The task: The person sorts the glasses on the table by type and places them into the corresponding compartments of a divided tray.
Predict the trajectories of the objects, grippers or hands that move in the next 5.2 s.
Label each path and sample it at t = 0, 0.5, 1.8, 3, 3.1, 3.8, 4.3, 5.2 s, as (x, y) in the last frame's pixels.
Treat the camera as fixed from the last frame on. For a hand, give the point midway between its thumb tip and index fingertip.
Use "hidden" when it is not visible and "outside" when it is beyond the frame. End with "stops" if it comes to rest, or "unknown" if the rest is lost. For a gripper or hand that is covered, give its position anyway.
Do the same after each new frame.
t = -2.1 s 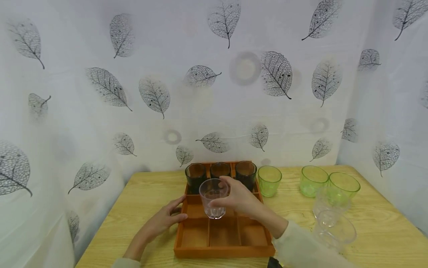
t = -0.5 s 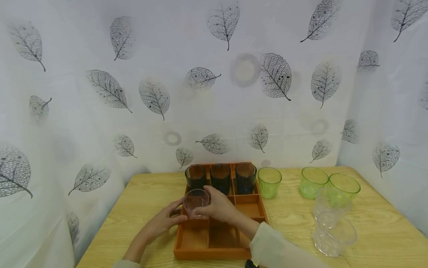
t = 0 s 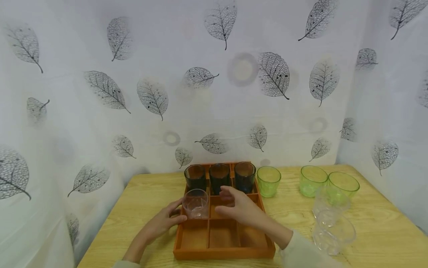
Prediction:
clear glass: (333, 234) (333, 234) (333, 234) (332, 233) (332, 234) (312, 225) (293, 212) (253, 198)
right hand: (218, 197) (250, 199) (341, 207) (337, 224) (336, 224) (316, 214) (295, 201) (254, 190)

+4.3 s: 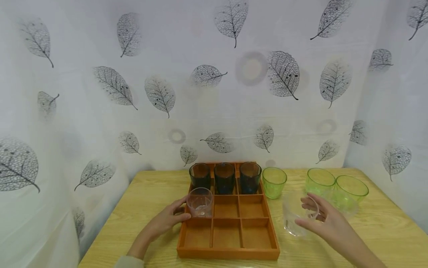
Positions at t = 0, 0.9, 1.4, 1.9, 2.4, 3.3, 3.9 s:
clear glass: (300, 215) (259, 200) (240, 197) (229, 196) (227, 198) (226, 202) (226, 202)
right hand: (301, 204) (260, 191) (241, 188) (229, 187) (227, 190) (248, 193) (274, 196)

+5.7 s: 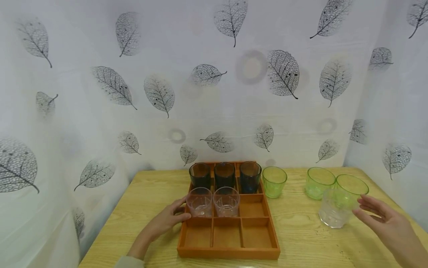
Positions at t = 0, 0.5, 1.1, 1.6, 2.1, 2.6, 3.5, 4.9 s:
clear glass: (337, 208) (337, 208) (338, 208) (337, 209) (329, 208) (311, 204) (276, 195) (253, 201)
right hand: (357, 203) (353, 206) (344, 204) (345, 206) (333, 205) (314, 197) (279, 186) (256, 196)

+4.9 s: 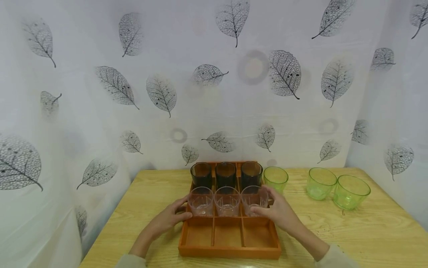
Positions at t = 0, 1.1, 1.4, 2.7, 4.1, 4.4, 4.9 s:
green glass: (276, 180) (276, 180) (276, 180) (275, 182) (288, 194) (293, 199) (292, 211)
right hand: (257, 196) (275, 189) (284, 188) (278, 177) (289, 186) (293, 191) (291, 205)

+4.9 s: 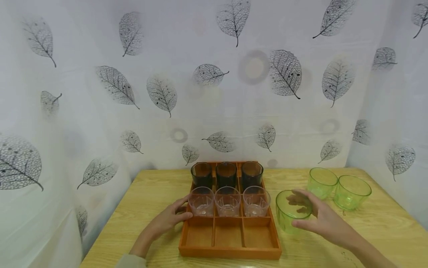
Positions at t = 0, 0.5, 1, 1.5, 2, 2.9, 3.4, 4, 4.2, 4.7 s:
green glass: (293, 211) (276, 220) (250, 222) (225, 220) (206, 221) (199, 227) stops
right hand: (291, 206) (274, 215) (248, 214) (223, 213) (203, 216) (200, 221) (213, 215) (248, 199) (259, 195) (289, 188)

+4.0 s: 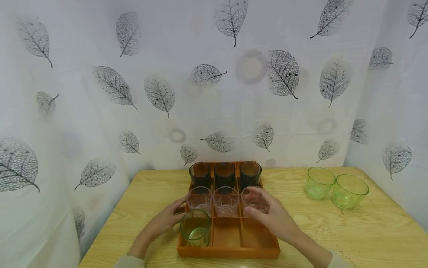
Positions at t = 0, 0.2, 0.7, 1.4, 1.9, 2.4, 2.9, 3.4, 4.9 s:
green glass: (349, 191) (349, 191) (349, 191) (349, 191) (349, 191) (349, 191) (348, 192) (348, 192) (348, 203)
right hand: (246, 199) (257, 195) (287, 187) (323, 188) (360, 186) (368, 188) (363, 186) (353, 190) (350, 198)

